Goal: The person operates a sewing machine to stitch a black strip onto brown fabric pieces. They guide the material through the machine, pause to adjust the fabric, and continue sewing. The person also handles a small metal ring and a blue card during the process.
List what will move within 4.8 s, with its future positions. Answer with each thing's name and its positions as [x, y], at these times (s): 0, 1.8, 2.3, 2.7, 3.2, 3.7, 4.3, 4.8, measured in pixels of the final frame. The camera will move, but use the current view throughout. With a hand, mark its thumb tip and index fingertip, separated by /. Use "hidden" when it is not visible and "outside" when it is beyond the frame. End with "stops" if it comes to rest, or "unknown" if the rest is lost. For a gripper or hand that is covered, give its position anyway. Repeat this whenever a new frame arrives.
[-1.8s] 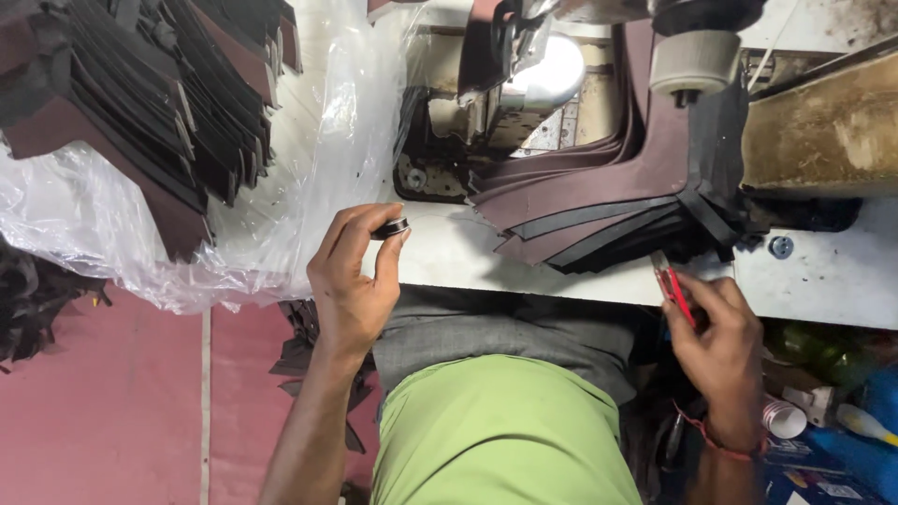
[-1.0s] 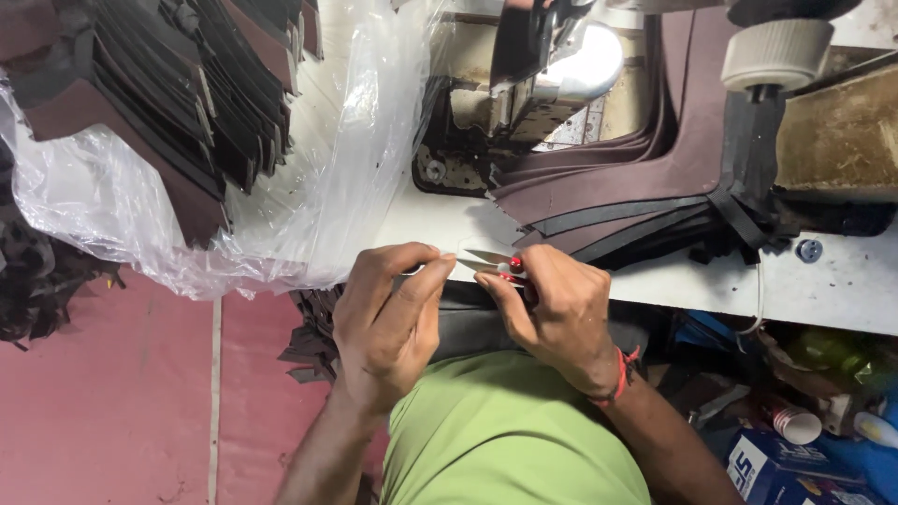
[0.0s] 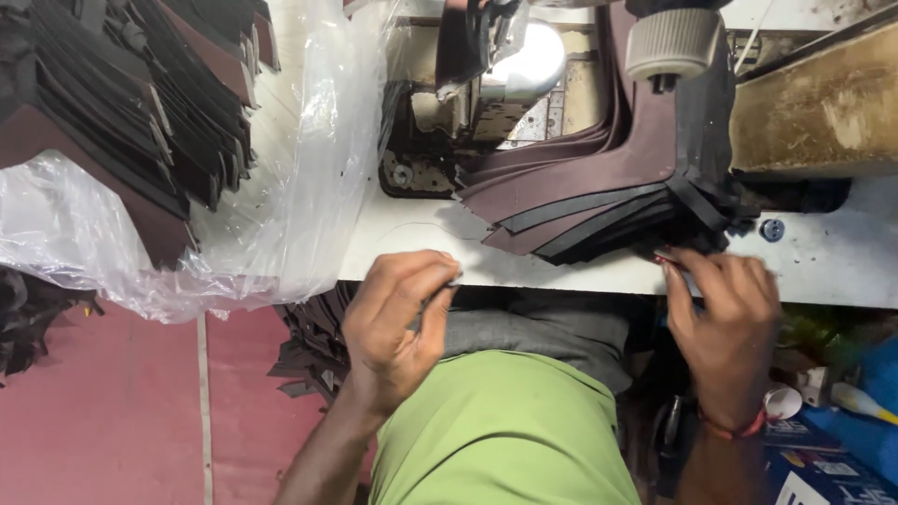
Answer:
metal bobbin with dark thread: [453, 276] [556, 355] [524, 320] [466, 294] [433, 296] hidden hidden hidden
small metal bobbin: [772, 229] [759, 246] [615, 264] [486, 280] hidden hidden hidden hidden
blue bobbin box: hidden outside outside outside [623, 248] [390, 275] [364, 221] [365, 221]
left hand: [447, 284]/[450, 265] [559, 368]/[579, 343] [516, 278]/[557, 275] [460, 268]/[488, 265] [430, 257]/[451, 253] [372, 311]/[349, 228] [355, 254]/[321, 213] [361, 264]/[301, 224]
right hand: [668, 273]/[680, 253] [753, 248]/[769, 241] [563, 338]/[559, 296] unknown

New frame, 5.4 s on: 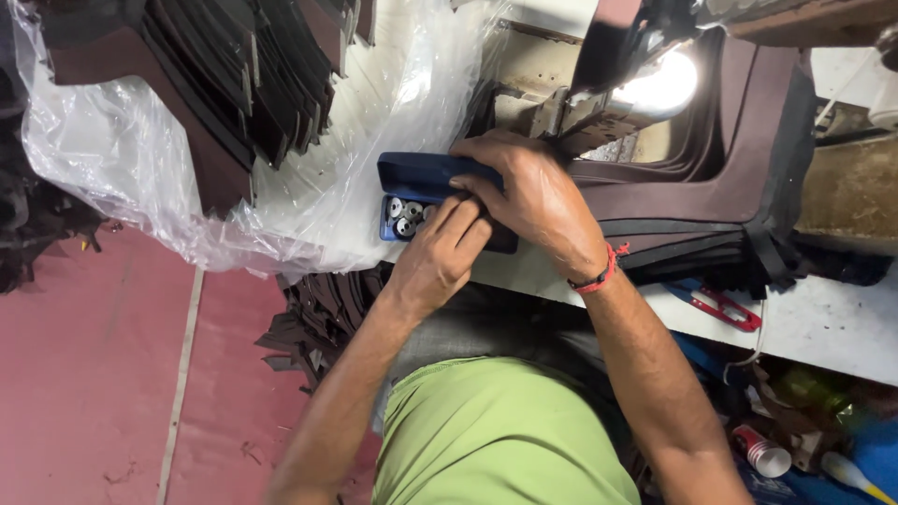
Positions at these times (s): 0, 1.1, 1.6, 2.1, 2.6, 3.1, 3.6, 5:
blue bobbin box: [443, 205] [439, 239] [604, 352] outside outside [871, 423] [882, 420] hidden
left hand: [467, 245]/[482, 229] [403, 270]/[427, 216] [539, 363]/[563, 299] [512, 253]/[525, 234] [505, 256]/[519, 237] [508, 255]/[519, 237] [509, 254]/[520, 236] [533, 249]/[554, 236]
right hand: [459, 183]/[459, 149] [481, 274]/[457, 243] [628, 407]/[664, 373] outside outside [857, 443]/[886, 436] [847, 432]/outside outside

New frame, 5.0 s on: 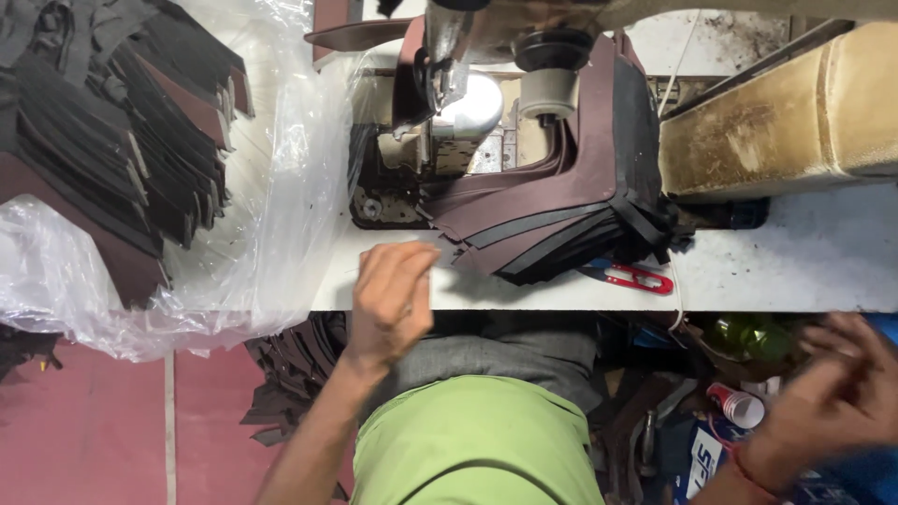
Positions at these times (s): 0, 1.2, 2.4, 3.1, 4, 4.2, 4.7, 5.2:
brown fabric piece with black strip: [596, 178] [596, 178] [563, 190] [568, 236] [447, 225] [440, 226] [434, 234] [430, 212]
left hand: [428, 268]/[438, 252] [416, 303]/[427, 289] [545, 242]/[543, 196] [502, 303]/[537, 256] [418, 142]/[395, 90] [417, 142]/[398, 91] [410, 134]/[395, 92] [427, 227]/[408, 183]
right hand: [839, 357]/[840, 324] [536, 257]/[533, 228] [563, 216]/[560, 188] [603, 184]/[617, 137] [444, 166]/[446, 107] [435, 162]/[434, 102] [430, 151]/[426, 103] [433, 138]/[434, 98]

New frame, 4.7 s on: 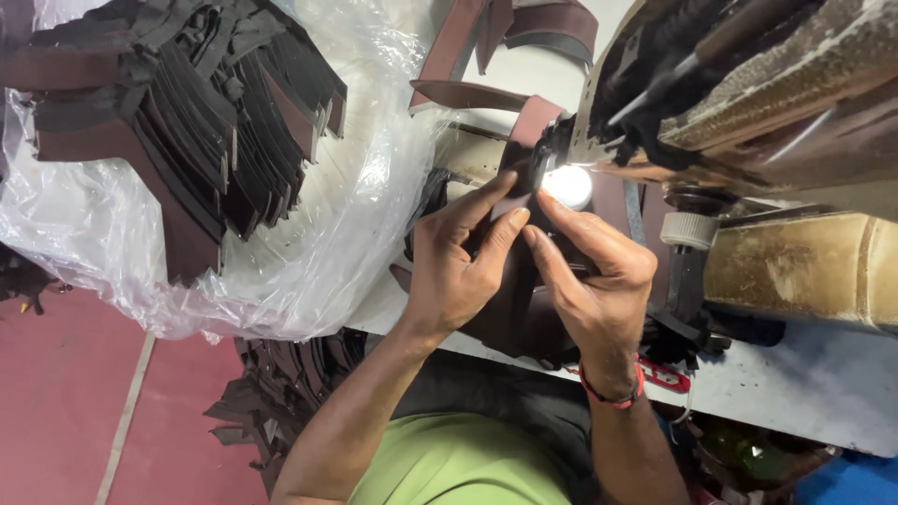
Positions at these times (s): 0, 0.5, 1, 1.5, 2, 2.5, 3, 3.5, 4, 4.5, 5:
brown fabric piece with black strip: [512, 302] [512, 281] [509, 266] [515, 228] [518, 208] [531, 192] [527, 185] [546, 192] [531, 198] [539, 182] [521, 146]
left hand: [519, 213]/[516, 174] [511, 297]/[505, 254] [499, 301]/[496, 264] [501, 270]/[498, 237] [500, 232]/[499, 202] [508, 193]/[520, 155] [516, 185]/[504, 161] [522, 192]/[522, 166] [513, 199]/[513, 174] [526, 195]/[516, 166] [505, 265]/[484, 220]
right hand: [532, 231]/[544, 192] [538, 221]/[549, 188] [536, 221]/[549, 188] [536, 222]/[545, 193] [514, 267]/[528, 220] [539, 229]/[538, 210] [645, 250]/[662, 213] [859, 357]/outside [886, 396]/[886, 387] [541, 228]/[555, 196] [533, 222]/[548, 196]

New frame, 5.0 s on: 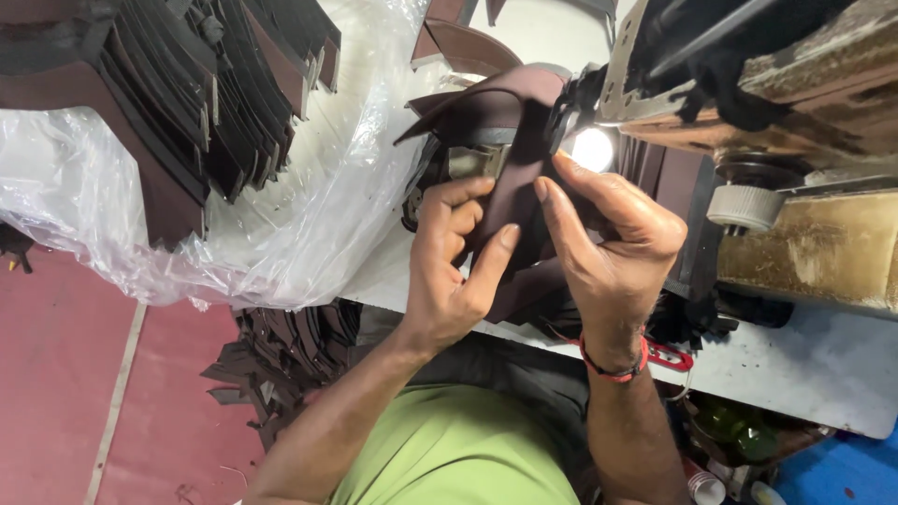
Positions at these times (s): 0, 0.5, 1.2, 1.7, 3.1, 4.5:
brown fabric piece with black strip: [536, 98] [548, 83] [554, 65] [565, 53] [438, 35] [438, 35]
brown fabric piece with black strip: [540, 283] [604, 253] [591, 263] [542, 263] [513, 243] [544, 153]
left hand: [511, 234]/[489, 184] [509, 228]/[492, 185] [521, 187]/[508, 143] [514, 161]/[509, 108] [505, 278]/[502, 226] [520, 153]/[530, 109]
right hand: [545, 186]/[563, 157] [625, 156]/[626, 149] [573, 192]/[583, 151] [526, 290]/[546, 252] [546, 192]/[565, 156] [556, 197]/[554, 173]

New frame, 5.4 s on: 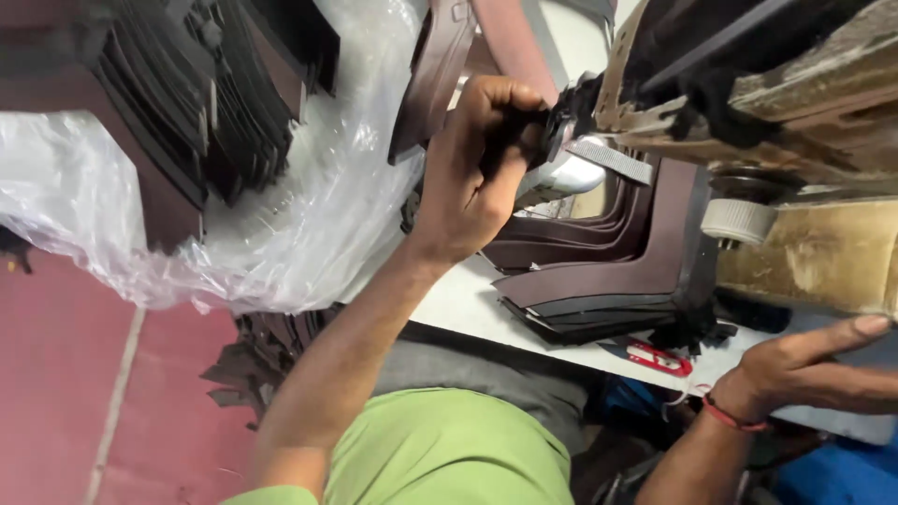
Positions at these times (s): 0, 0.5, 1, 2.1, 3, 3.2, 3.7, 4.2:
brown fabric piece with black strip: [551, 147] [549, 165] [555, 143] [556, 82] [569, 69] [564, 65] [556, 69] [548, 57]
brown fabric piece with black strip: [659, 269] [659, 269] [659, 269] [659, 269] [657, 277] [652, 276] [651, 284] [536, 264]
left hand: [516, 153]/[521, 117] [529, 169]/[523, 146] [536, 145]/[529, 119] [516, 241]/[495, 189] [525, 183]/[520, 155] [531, 170]/[523, 135] [532, 160]/[524, 113] [536, 226]/[528, 196]
right hand: [869, 332]/outside outside [629, 245]/[645, 209] [554, 188]/[570, 155] [638, 218]/[676, 183] [637, 223]/[670, 187] [669, 238]/[702, 214] [514, 317]/[521, 290]

